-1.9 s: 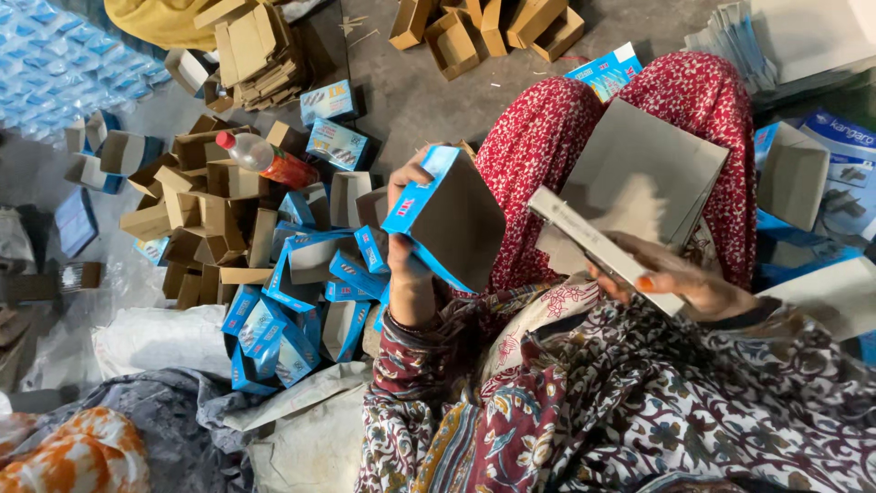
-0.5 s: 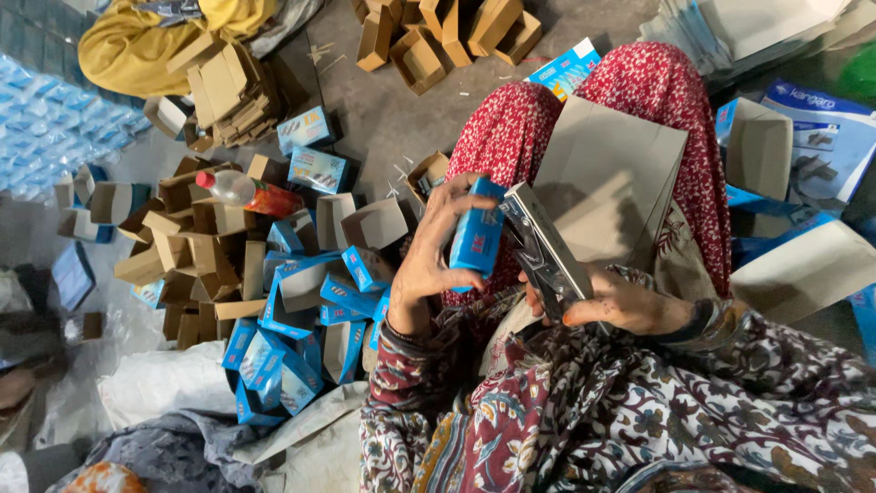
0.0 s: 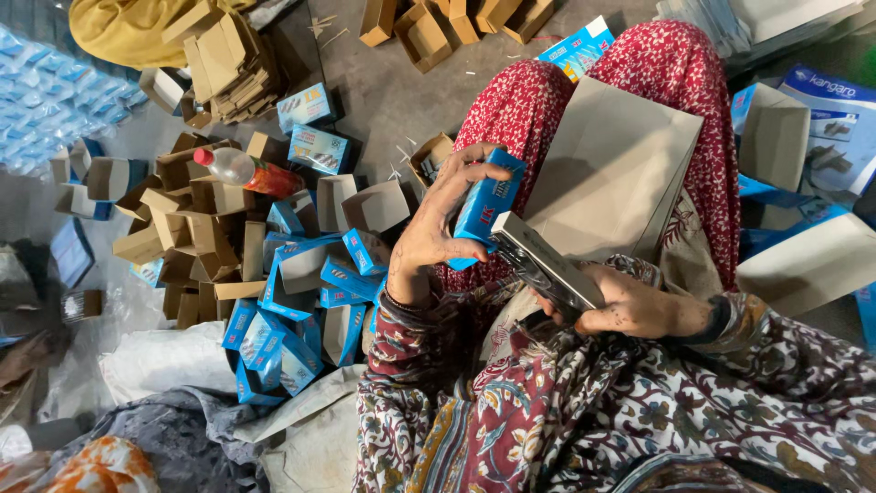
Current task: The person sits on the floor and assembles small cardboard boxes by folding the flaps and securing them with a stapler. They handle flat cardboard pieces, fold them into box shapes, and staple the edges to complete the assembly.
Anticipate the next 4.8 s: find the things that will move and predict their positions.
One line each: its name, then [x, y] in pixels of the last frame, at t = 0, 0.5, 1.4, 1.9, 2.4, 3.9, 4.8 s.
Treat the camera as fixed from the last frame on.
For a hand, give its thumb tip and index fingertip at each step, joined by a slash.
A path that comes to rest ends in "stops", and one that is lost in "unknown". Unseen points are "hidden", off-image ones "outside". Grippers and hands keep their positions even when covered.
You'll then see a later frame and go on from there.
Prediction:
metal plier stapler: [546, 267] [557, 252] [640, 188] [634, 194] hidden hidden hidden
blue cardboard box: [486, 207] [469, 183] [875, 85] stops
blue and white cardboard box blank: [616, 171] [616, 171] [618, 158] [600, 179] [464, 145] [559, 237] [561, 251]
left hand: [485, 266]/[500, 174] [470, 219]/[459, 130] [591, 214]/[612, 166] [557, 191]/[547, 139] [413, 197]/[391, 181] [505, 221]/[521, 168] [511, 197]/[519, 174]
right hand: [579, 326]/[543, 308] [572, 319]/[533, 271] [616, 247]/[608, 230] [611, 229]/[609, 208] [549, 252]/[545, 202] [565, 189]/[547, 178] [540, 213]/[550, 181]

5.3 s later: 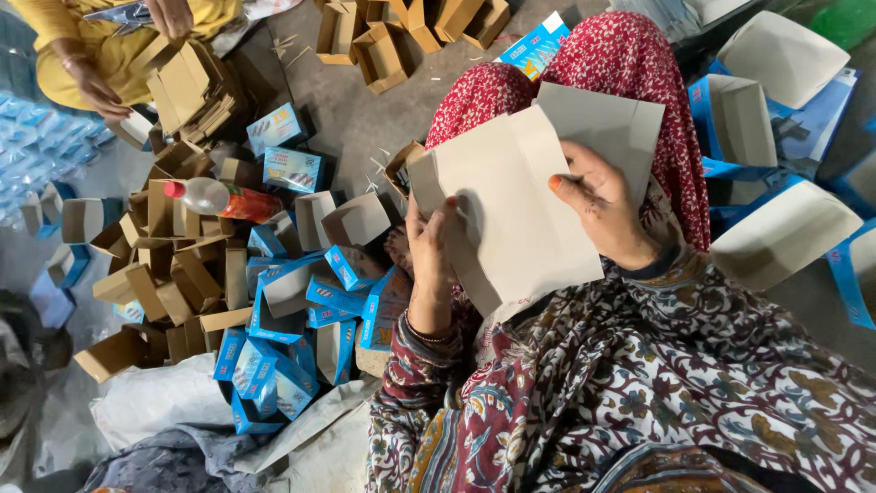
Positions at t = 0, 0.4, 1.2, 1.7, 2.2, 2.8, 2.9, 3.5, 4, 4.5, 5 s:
blue and white cardboard box blank: [506, 212] [519, 218] [533, 233] [541, 239] [546, 237] [547, 258] [550, 259] [547, 225] [480, 153] [536, 244] [540, 243]
left hand: [446, 207]/[432, 164] [461, 212]/[457, 196] [461, 212]/[456, 189] [467, 211]/[462, 179] [471, 203]/[471, 183] [471, 206]/[486, 201] [475, 215]/[492, 204] [481, 214]/[437, 151] [424, 190]/[422, 179] [454, 216]/[454, 202] [471, 205]/[460, 166]
right hand: [550, 181]/[540, 147] [572, 173]/[560, 144] [574, 175]/[558, 166] [579, 182]/[567, 192] [589, 175]/[563, 156] [586, 192]/[566, 194] [572, 194]/[562, 192] [561, 179]/[574, 171] [569, 196]/[556, 166] [599, 183]/[584, 181] [584, 184]/[571, 153]

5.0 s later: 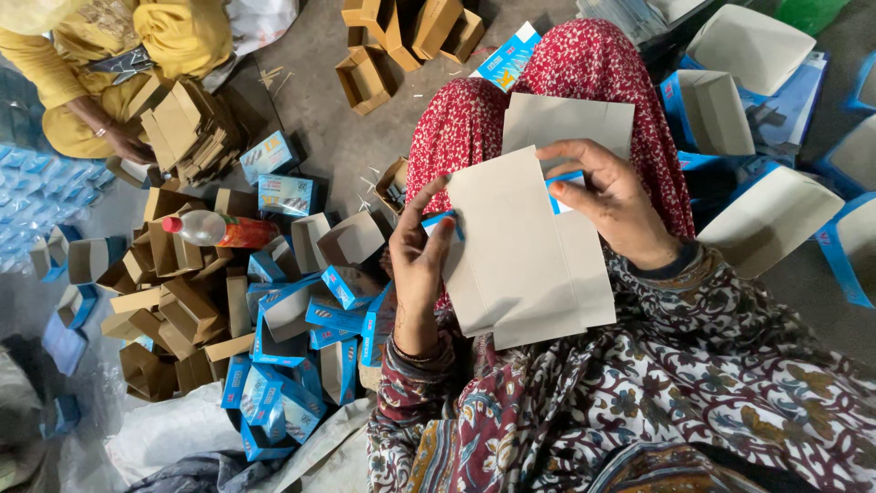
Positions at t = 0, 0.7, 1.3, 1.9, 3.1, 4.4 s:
metal plier stapler: hidden hidden hidden [549, 246] [536, 252] [517, 279]
blue and white cardboard box blank: [523, 249] [530, 258] [520, 268] [432, 238] [438, 250] [443, 237]
left hand: [453, 217]/[441, 180] [480, 207]/[466, 166] [447, 239]/[492, 217] [342, 233]/[390, 180] [423, 301]/[436, 223] [448, 293]/[448, 204]
right hand: [559, 189]/[545, 160] [500, 221]/[490, 182] [481, 212]/[488, 199] [562, 275]/[531, 223] [580, 299]/[513, 284] [559, 334]/[512, 317]

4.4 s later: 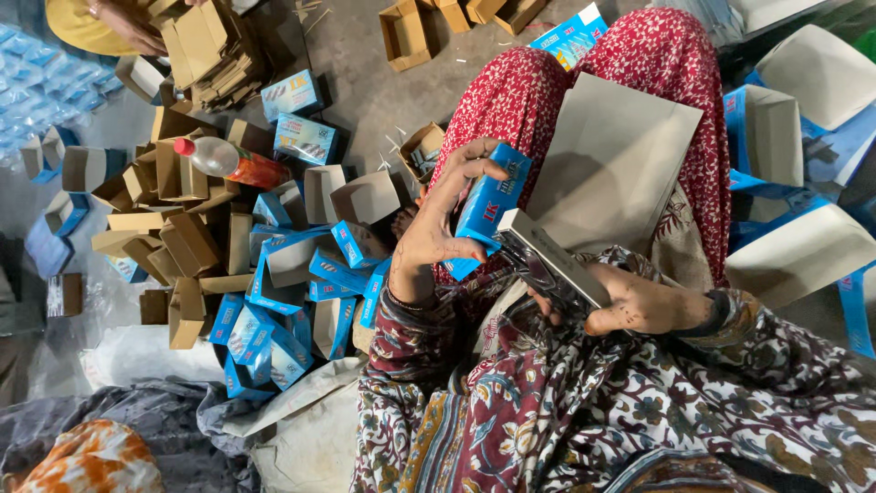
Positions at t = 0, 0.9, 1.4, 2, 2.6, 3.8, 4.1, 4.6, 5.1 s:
metal plier stapler: [552, 266] [547, 237] hidden hidden [581, 241] [588, 257] [587, 248] [562, 231] [561, 264]
blue and white cardboard box blank: [489, 208] [457, 140] [572, 237] [562, 259] [484, 211] [483, 221] [495, 222] [503, 216] [498, 204]
left hand: [484, 267]/[500, 174] [430, 226]/[328, 165] [494, 284]/[484, 195] [502, 230]/[552, 185] [395, 193]/[457, 151] [471, 291]/[483, 198] [490, 295]/[498, 203] [507, 290]/[508, 191] [486, 265]/[510, 165]
right hand: [585, 329]/[539, 303] [557, 271]/[554, 201] [624, 176]/[607, 142] [584, 191]/[576, 190] [585, 268]/[573, 209] [636, 328]/[550, 270] [620, 312]/[547, 266] [568, 299]/[548, 280] [592, 332]/[542, 296]

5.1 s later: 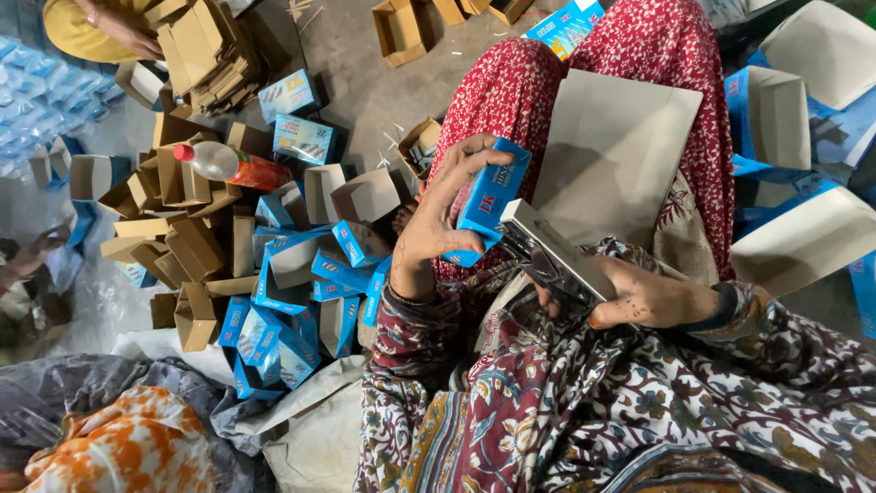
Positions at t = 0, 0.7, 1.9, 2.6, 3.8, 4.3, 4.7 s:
metal plier stapler: [556, 257] [562, 257] [641, 172] [564, 224] hidden hidden hidden
blue and white cardboard box blank: [489, 200] [484, 182] [874, 130] stops
blue and white cardboard box blank: [613, 157] [613, 157] [584, 151] [436, 123] [564, 227] [570, 249] [570, 245]
left hand: [479, 261]/[501, 161] [475, 224]/[481, 129] [525, 165]/[512, 111] [372, 183]/[345, 176] [483, 195]/[482, 170] [479, 214]/[490, 210] [492, 200]/[482, 187]
right hand: [589, 325]/[538, 291] [570, 317]/[533, 269] [614, 215]/[612, 184] [557, 246]/[563, 184] [611, 158]/[595, 155] [630, 191]/[602, 194] [605, 186]/[591, 184]

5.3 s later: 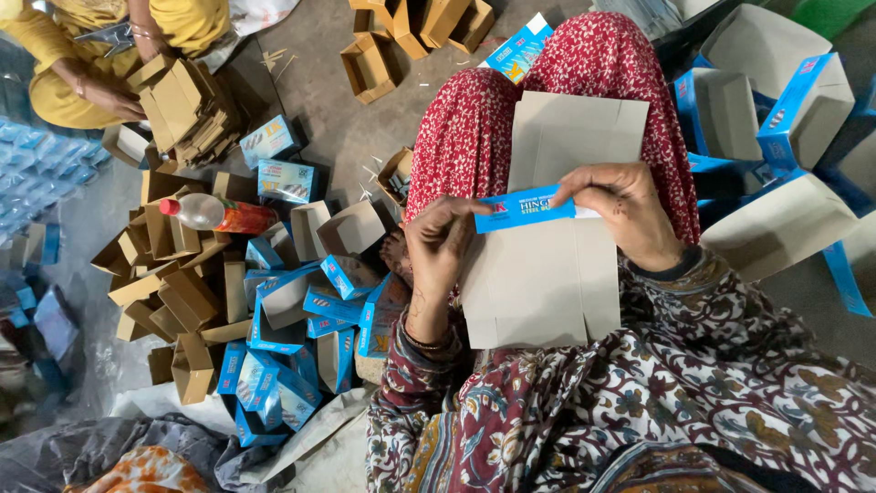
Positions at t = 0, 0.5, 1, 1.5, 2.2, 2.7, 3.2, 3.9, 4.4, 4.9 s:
metal plier stapler: hidden hidden hidden hidden hidden [543, 233] [592, 206] [525, 247] stops
blue and white cardboard box blank: [538, 267] [531, 263] [537, 264] [537, 241] [523, 258] [428, 228] [426, 241] [431, 235] [447, 240] [454, 241]
left hand: [470, 216]/[482, 208] [469, 206]/[458, 166] [506, 204]/[496, 173] [474, 196]/[471, 143] [442, 208]/[494, 184] [331, 211]/[383, 168] [406, 290]/[423, 209] [427, 297]/[434, 217] [462, 305]/[448, 225] [473, 305]/[458, 226]
right hand: [576, 195]/[557, 197] [562, 190]/[538, 158] [517, 211]/[510, 155] [509, 166]/[510, 155] [511, 181]/[509, 160] [562, 268]/[554, 205] [600, 212]/[557, 211] [573, 310]/[517, 271] [557, 298]/[527, 262] [540, 309]/[516, 283]

